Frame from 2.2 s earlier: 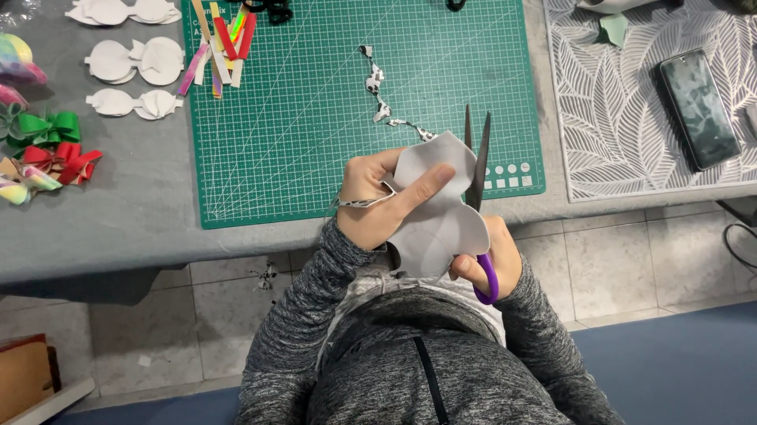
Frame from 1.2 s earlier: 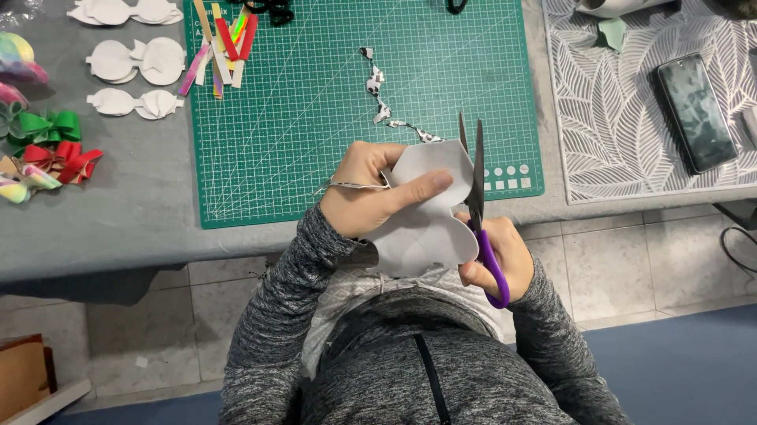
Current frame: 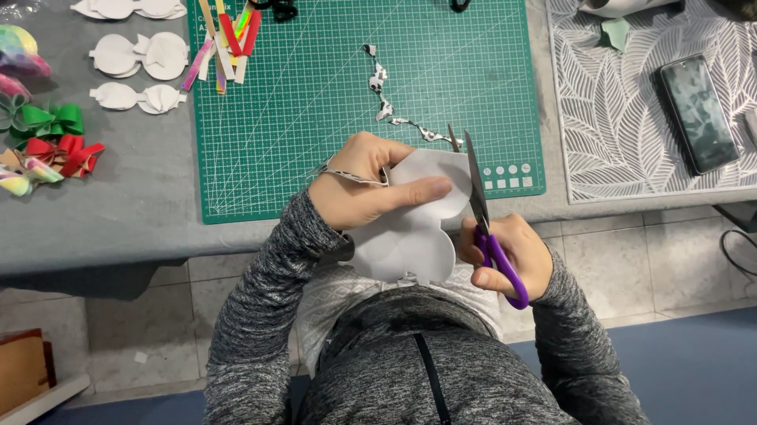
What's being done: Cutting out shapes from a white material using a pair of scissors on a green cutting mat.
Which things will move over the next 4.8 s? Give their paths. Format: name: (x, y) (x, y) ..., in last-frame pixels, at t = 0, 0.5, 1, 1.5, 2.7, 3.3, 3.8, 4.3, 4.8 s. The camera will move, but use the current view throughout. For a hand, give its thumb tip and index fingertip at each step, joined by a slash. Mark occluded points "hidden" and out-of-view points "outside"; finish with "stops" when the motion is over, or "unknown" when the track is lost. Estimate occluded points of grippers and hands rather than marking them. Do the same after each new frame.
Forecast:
purple-handled scissors: (481, 220) (482, 219) (488, 224) (487, 225) (490, 221) (490, 216) (469, 199) (468, 197) (472, 214)
white sheet of material: (410, 220) (410, 225) (402, 228) (400, 232) (395, 236) (409, 232) (417, 222) (416, 215) (380, 196)
left hand: (443, 190)/(436, 187) (447, 194)/(447, 183) (444, 198)/(428, 200) (446, 207)/(433, 200) (441, 218)/(438, 199) (448, 207)/(451, 190) (449, 185)/(447, 178) (445, 187)/(445, 174) (399, 182)/(399, 110)
right hand: (474, 283)/(486, 261) (480, 286)/(484, 259) (482, 289)/(505, 264) (491, 287)/(501, 256) (502, 288)/(521, 248) (498, 282)/(503, 252) (442, 255)/(431, 233) (440, 247)/(434, 236) (477, 273)/(485, 248)

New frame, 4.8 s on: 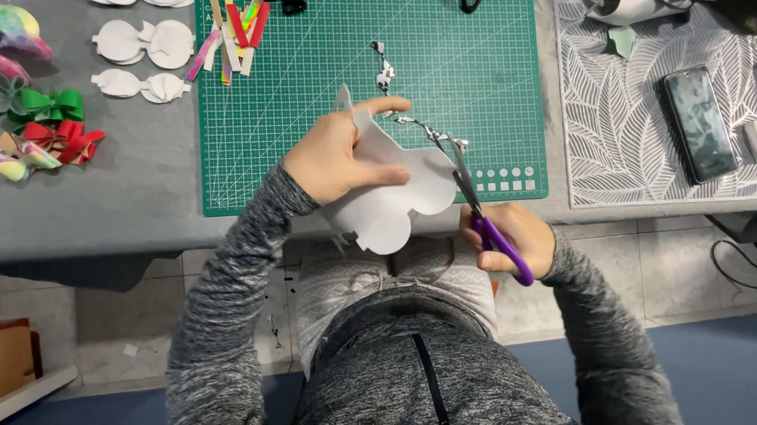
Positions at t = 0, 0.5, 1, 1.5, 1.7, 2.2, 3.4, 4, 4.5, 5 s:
purple-handled scissors: (477, 210) (474, 207) (478, 211) (479, 194) (460, 180) (418, 183) (401, 186) (414, 192) stops
white sheet of material: (386, 189) (386, 185) (388, 187) (398, 164) (396, 127) (366, 140) (342, 114) (375, 101) (371, 101) (372, 107)
left hand: (406, 175)/(408, 104) (408, 185)/(416, 99) (408, 184)/(421, 103) (330, 107)/(404, 115) (274, 128)/(374, 115) (244, 167)/(238, 132) (366, 150)/(342, 124) (375, 150)/(352, 90) (377, 148)/(351, 90) (369, 153)/(352, 90)
right hand: (481, 269)/(487, 246) (475, 269)/(490, 242) (473, 264)/(496, 248) (471, 239)/(475, 239) (446, 223)/(446, 229) (399, 219)/(408, 225) (369, 238)/(395, 230) (401, 265)/(417, 226) (396, 255)/(416, 219) (399, 257)/(424, 226)

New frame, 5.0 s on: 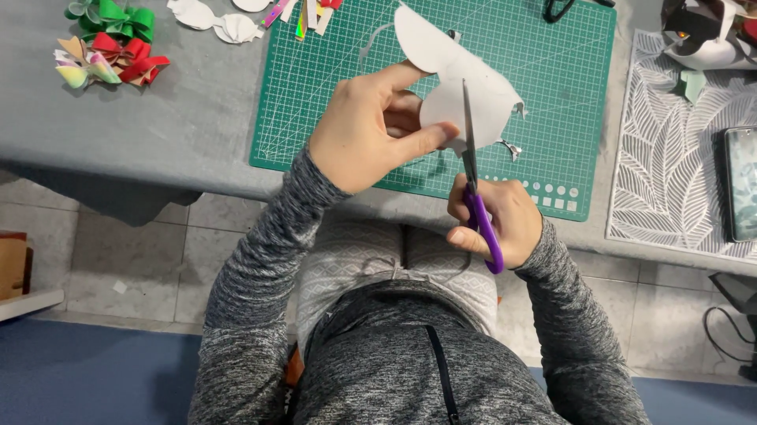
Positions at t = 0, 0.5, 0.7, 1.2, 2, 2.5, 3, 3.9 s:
purple-handled scissors: (472, 179) (477, 181) (485, 178) (486, 178) (483, 184) (489, 182) (488, 185) (490, 188)
white sheet of material: (464, 85) (481, 74) (472, 68) (454, 79) (455, 80) (461, 81) (465, 86) (467, 83)
left hand: (448, 129)/(447, 63) (459, 135)/(463, 80) (468, 145)/(451, 115) (473, 155)/(462, 122) (467, 153)/(452, 124) (472, 150)/(462, 113) (469, 147)/(461, 112) (464, 154)/(456, 119)
right hand: (446, 241)/(470, 217) (453, 245)/(470, 221) (463, 238)/(460, 218) (462, 237)/(449, 211) (459, 240)/(461, 228) (472, 241)/(464, 222) (468, 240)/(472, 233) (472, 251)/(478, 238)

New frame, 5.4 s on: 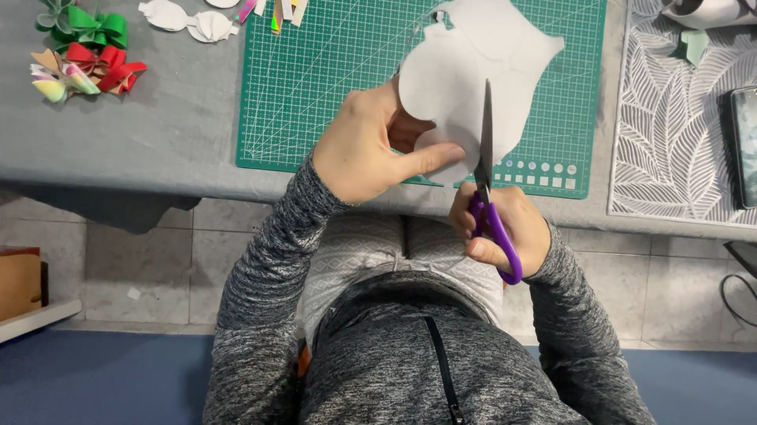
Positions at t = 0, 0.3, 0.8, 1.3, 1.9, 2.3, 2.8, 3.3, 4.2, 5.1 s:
purple-handled scissors: (484, 185) (485, 187) (489, 195) (493, 188) (498, 191) (501, 187) (502, 183) (501, 184) (499, 184) (486, 188)
white sheet of material: (473, 80) (478, 84) (488, 94) (492, 95) (492, 108) (493, 114) (504, 115) (505, 119) (491, 131) (470, 140)
left hand: (454, 153)/(446, 104) (454, 158)/(451, 104) (454, 166)/(454, 91) (462, 161)/(466, 62) (455, 158)/(473, 78) (464, 147)/(483, 58) (464, 149)/(494, 59) (459, 159)/(493, 77) (461, 172)/(500, 88) (443, 173)/(474, 105)
right hand: (468, 254)/(478, 230) (471, 255)/(483, 230) (473, 265)/(497, 239) (478, 261)/(494, 227) (486, 256)/(522, 230) (491, 252)/(515, 227) (495, 251)/(521, 220) (495, 252)/(530, 221) (507, 255)/(526, 220) (488, 245)/(519, 218)

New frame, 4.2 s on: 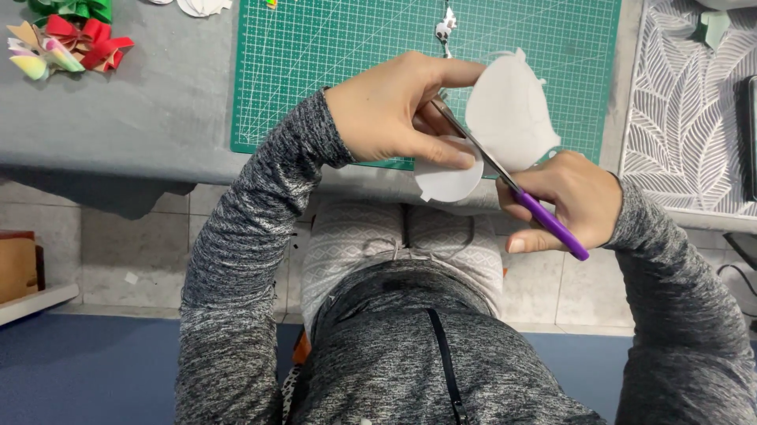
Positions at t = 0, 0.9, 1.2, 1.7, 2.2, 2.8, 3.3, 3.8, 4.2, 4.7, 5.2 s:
purple-handled scissors: (506, 179) (493, 183) (460, 211) (446, 228) (437, 225) (436, 225) (438, 224) (442, 224) (442, 223) (456, 219) (460, 215)
white sheet of material: (502, 124) (480, 133) (445, 170) (452, 172) (447, 168) (442, 169) (444, 169) (446, 171) (446, 170) (466, 170) (455, 144)
left hand: (469, 166)/(513, 79) (450, 166)/(485, 96) (426, 198)/(437, 143) (419, 206)/(394, 151) (418, 199)/(417, 191) (419, 198)/(420, 189) (419, 189)/(415, 185) (425, 188)/(426, 179) (425, 189)/(426, 182) (437, 181)/(433, 176) (441, 187)/(446, 159)
right hand: (512, 252)/(533, 217) (493, 241)/(524, 214) (467, 264)/(486, 240) (451, 271)/(455, 269) (431, 272)/(435, 263) (427, 266)/(430, 262) (423, 265)/(438, 263) (425, 266)/(439, 258) (425, 265)/(442, 259) (440, 267)/(434, 255) (456, 265)/(436, 254)

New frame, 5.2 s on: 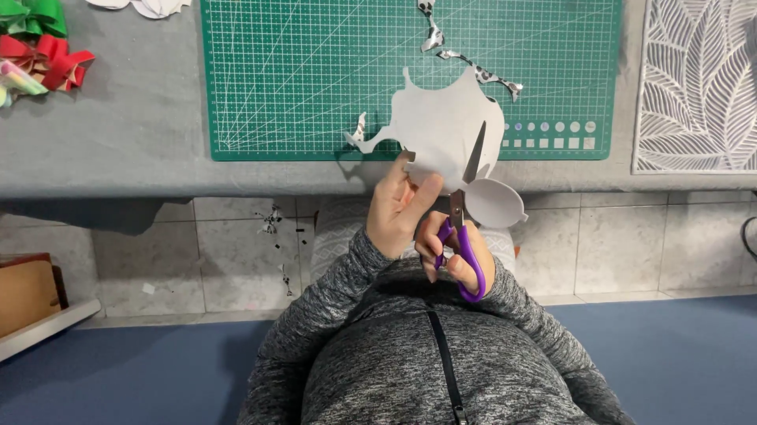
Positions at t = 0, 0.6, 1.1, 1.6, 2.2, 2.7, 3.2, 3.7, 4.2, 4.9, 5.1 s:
white sheet of material: (447, 136) (443, 135) (445, 133) (443, 135) (450, 135) (459, 140) (460, 145) (466, 149) (470, 161) (481, 168) (481, 170)
left hand: (435, 183)/(439, 152) (430, 180)/(444, 157) (427, 180)/(437, 153) (434, 177)/(446, 172) (434, 178)/(446, 173) (440, 180)/(449, 173) (439, 180)/(446, 179) (438, 179)/(450, 180) (439, 176)/(450, 171) stops
right hand: (456, 266)/(437, 252) (459, 265)/(440, 252) (441, 262)/(441, 256) (445, 263)/(437, 243) (446, 266)/(449, 256) (453, 270)/(450, 252) (452, 271)/(451, 260) (455, 270)/(440, 256) (449, 269)/(456, 258) (461, 270)/(456, 254) (457, 270)/(459, 256)

